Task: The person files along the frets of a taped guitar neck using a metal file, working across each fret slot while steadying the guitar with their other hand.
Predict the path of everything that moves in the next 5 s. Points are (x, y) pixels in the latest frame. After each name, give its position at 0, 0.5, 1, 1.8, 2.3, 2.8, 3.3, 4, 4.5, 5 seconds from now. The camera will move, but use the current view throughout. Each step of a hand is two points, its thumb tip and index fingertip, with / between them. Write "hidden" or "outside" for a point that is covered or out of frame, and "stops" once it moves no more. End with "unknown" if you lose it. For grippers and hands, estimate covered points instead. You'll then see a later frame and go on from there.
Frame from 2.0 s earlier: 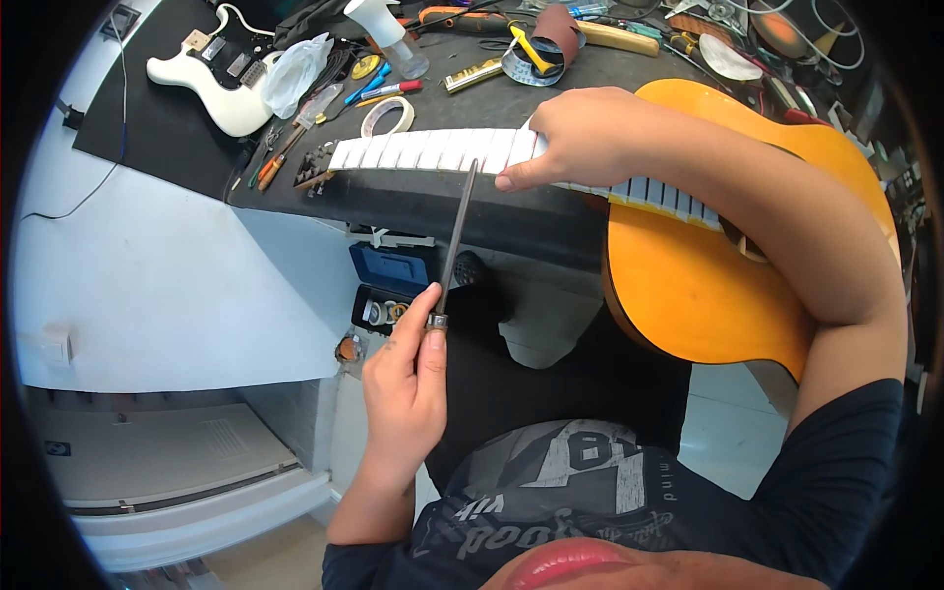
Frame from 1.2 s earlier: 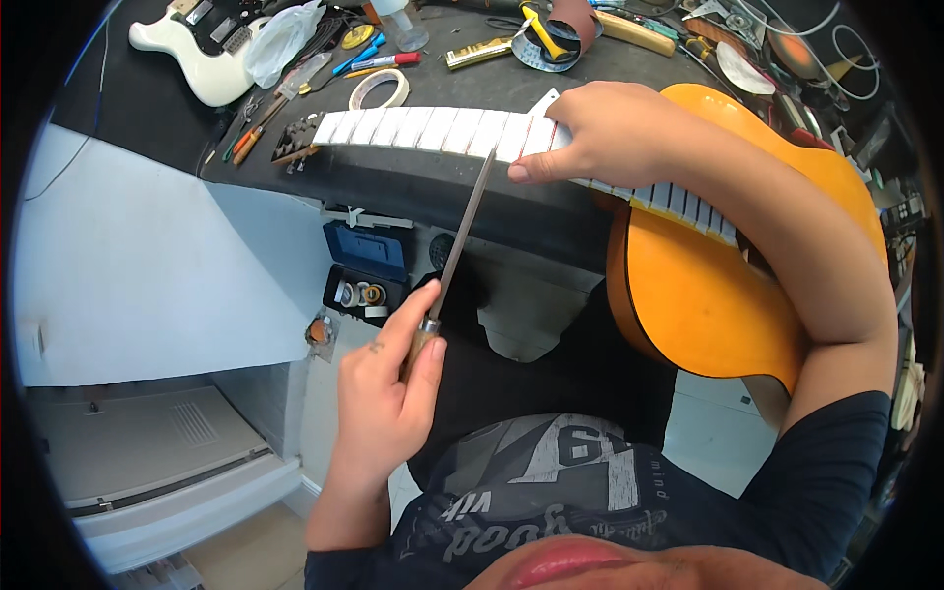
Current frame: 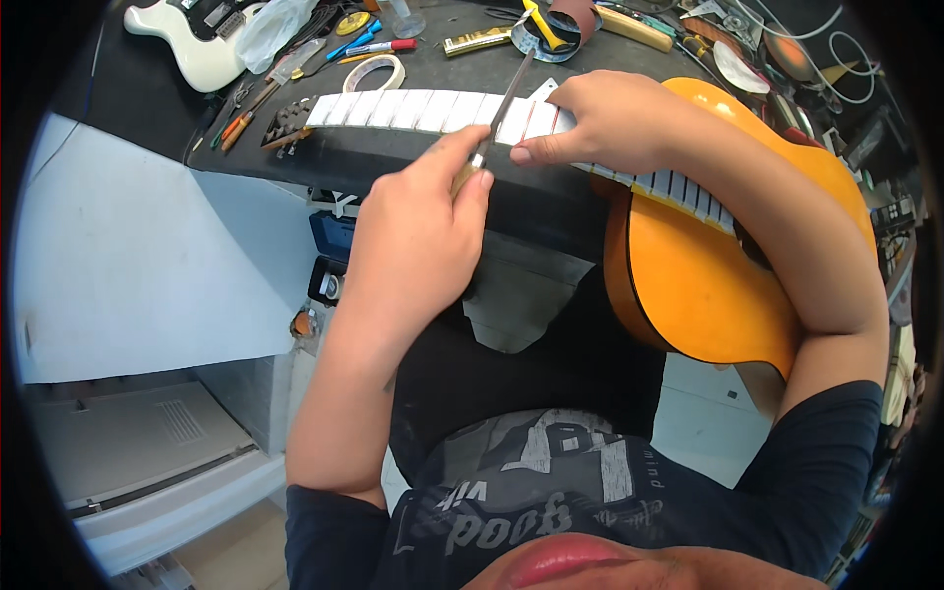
metal file with wooden handle: (494, 125) (494, 141) (487, 163) (489, 131) (496, 129) (493, 140) (462, 242) (494, 132) (502, 114) (497, 124)
left hand: (474, 184)/(470, 140) (473, 189)/(474, 139) (470, 224)/(469, 175) (474, 183)/(472, 137) (476, 195)/(478, 141) (483, 203)/(477, 148) (446, 319)/(448, 254) (477, 188)/(482, 135) (485, 176)/(489, 126) (479, 200)/(484, 138)

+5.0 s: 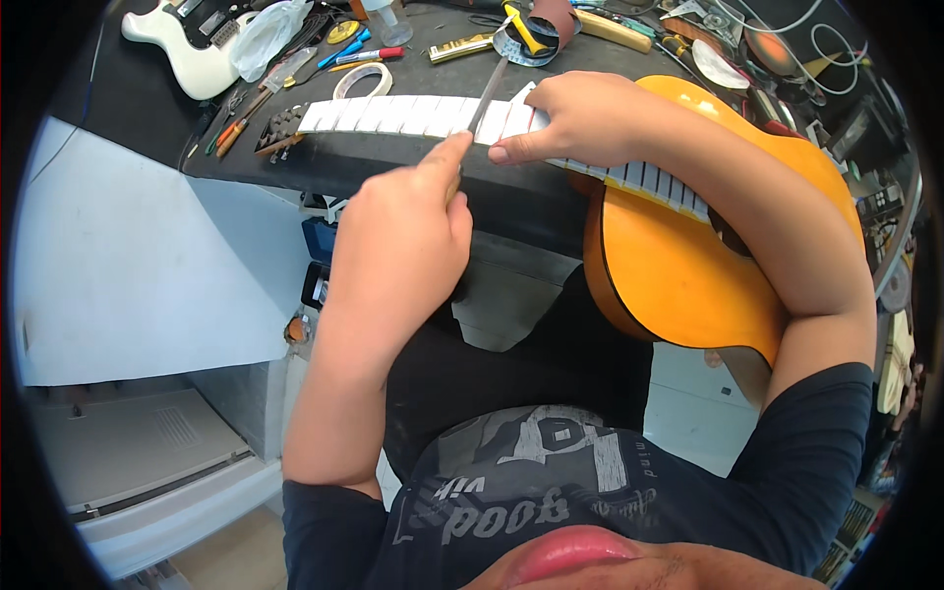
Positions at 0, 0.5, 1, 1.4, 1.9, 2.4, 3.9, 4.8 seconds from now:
metal file with wooden handle: (474, 127) (471, 150) (466, 135) (457, 183) (407, 223) (470, 129) (481, 114) (484, 113)
orange acoustic guitar with taped neck: (651, 212) (649, 214) (640, 211) (639, 211) (632, 208) (629, 208) stops
left hand: (458, 199)/(462, 141) (458, 212)/(454, 169) (446, 189)/(446, 148) (443, 248)/(443, 200) (396, 303)/(391, 241) (453, 179)/(457, 134) (452, 162)/(462, 114) (461, 161)/(465, 124)
right hand: (495, 157)/(555, 126) (493, 157)/(549, 130) (484, 156)/(540, 128) (490, 160)/(548, 130) (477, 71)/(525, 99) (596, 205)/(560, 140) (591, 198)/(555, 133) (596, 201)/(567, 140)

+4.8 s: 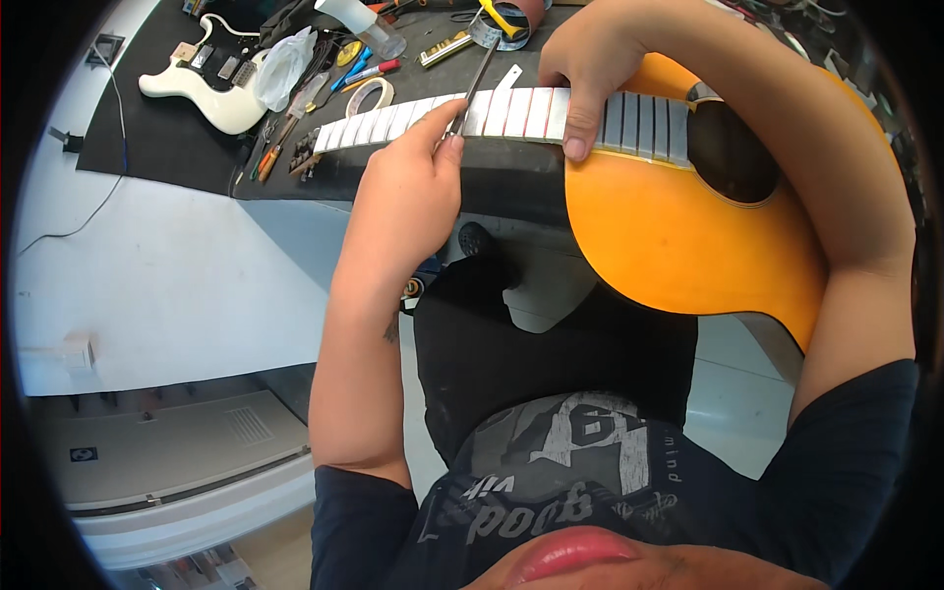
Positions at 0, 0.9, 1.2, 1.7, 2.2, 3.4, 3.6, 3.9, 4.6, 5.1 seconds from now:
metal file with wooden handle: (466, 103) (466, 132) (456, 228) (456, 199) (464, 163) (477, 150) (459, 184) (469, 182) (470, 146) (437, 242)
orange acoustic guitar with taped neck: (631, 171) (641, 172) (643, 179) (646, 178) (646, 178) (652, 175) (645, 177) (651, 178) (647, 174) (648, 170)
left hand: (451, 152)/(454, 117) (449, 185)/(452, 134) (450, 300)/(446, 245) (448, 267)/(446, 206) (450, 232)/(449, 181) (460, 219)/(462, 177) (447, 247)/(446, 195) (453, 250)/(454, 202) (456, 205)/(456, 165) (429, 317)/(423, 265)
right hand: (586, 169)/(568, 114) (590, 171)/(578, 126) (594, 174)/(586, 124) (598, 170)/(587, 112) (594, 170)/(590, 109) (598, 170)/(588, 124) (593, 171)/(591, 111) (601, 171)/(599, 114) (596, 168)/(588, 107) (597, 167)/(587, 104)

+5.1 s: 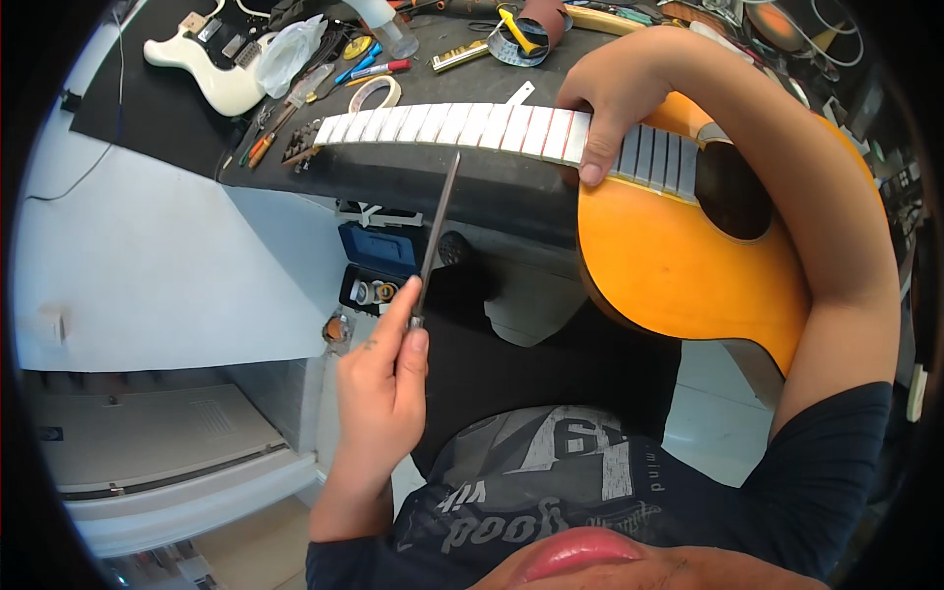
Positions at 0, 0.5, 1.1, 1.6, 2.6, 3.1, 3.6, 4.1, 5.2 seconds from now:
metal file with wooden handle: (431, 254) (475, 173) (486, 130) (485, 132) (482, 159) (479, 167) (469, 200) (461, 210) (471, 179)
orange acoustic guitar with taped neck: (639, 196) (655, 204) (656, 199) (659, 201) (660, 203) stops
left hand: (418, 328)/(414, 275) (459, 217)/(465, 178) (475, 171)/(477, 140) (472, 192)/(472, 155) (475, 198)/(479, 159) (465, 224)/(467, 180) (454, 261)/(458, 212) (443, 275)/(447, 227) (454, 246)/(457, 197)
right hand: (593, 190)/(584, 127) (532, 161)/(561, 119) (530, 160)/(561, 119) (528, 161)/(560, 120) (530, 158)/(567, 122) (533, 159)/(567, 123) (540, 159)/(567, 124) (536, 161)/(565, 125) (528, 161)/(571, 127)

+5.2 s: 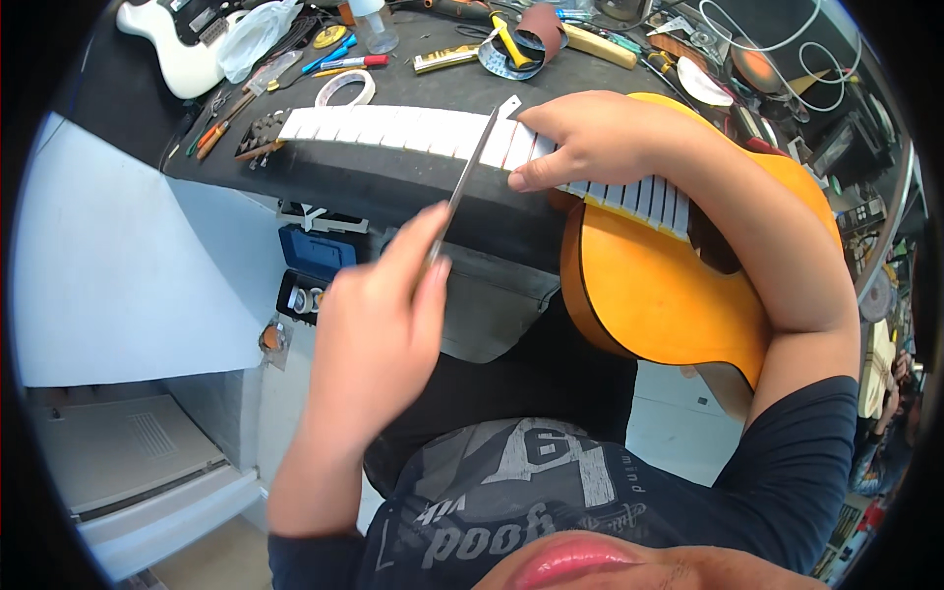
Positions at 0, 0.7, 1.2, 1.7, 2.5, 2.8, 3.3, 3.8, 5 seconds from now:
metal file with wooden handle: (459, 193) (474, 157) (465, 194) (432, 273) (453, 205) (446, 246) (448, 245) (437, 262) (473, 138)
left hand: (438, 265)/(441, 211) (462, 211)/(459, 169) (452, 261)/(450, 206) (417, 346)/(413, 290) (435, 276)/(439, 221) (426, 330)/(428, 272) (430, 327)/(431, 266) (424, 350)/(417, 287) (449, 189)/(458, 145)
right hand: (511, 177)/(549, 143) (512, 173)/(547, 137) (516, 174)/(545, 139) (510, 175)/(535, 130) (496, 171)/(537, 132) (499, 173)/(546, 136) (500, 172)/(546, 140) (497, 171)/(540, 136) (490, 169)/(537, 135)

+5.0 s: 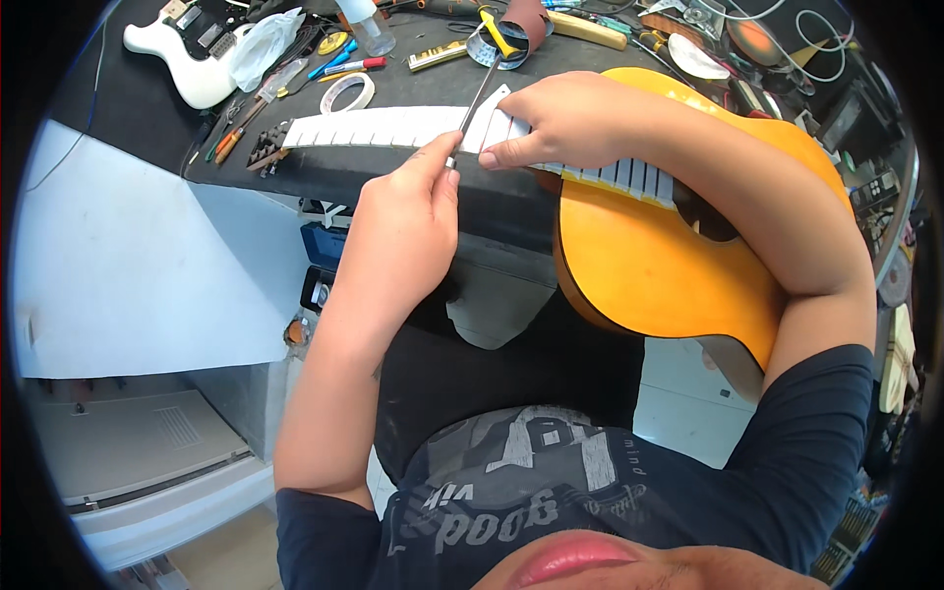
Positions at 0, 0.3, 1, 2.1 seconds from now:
metal file with wooden handle: (465, 128) (445, 210) (461, 126) hidden
orange acoustic guitar with taped neck: (617, 205) (622, 209) (612, 206) (620, 182)
left hand: (444, 176)/(453, 135) (427, 291)/(430, 233) (443, 176)/(444, 140) (476, 288)/(476, 275)
right hand: (483, 157)/(534, 123) (488, 159)/(540, 126) (477, 162)/(526, 125) (678, 97)/(695, 85)

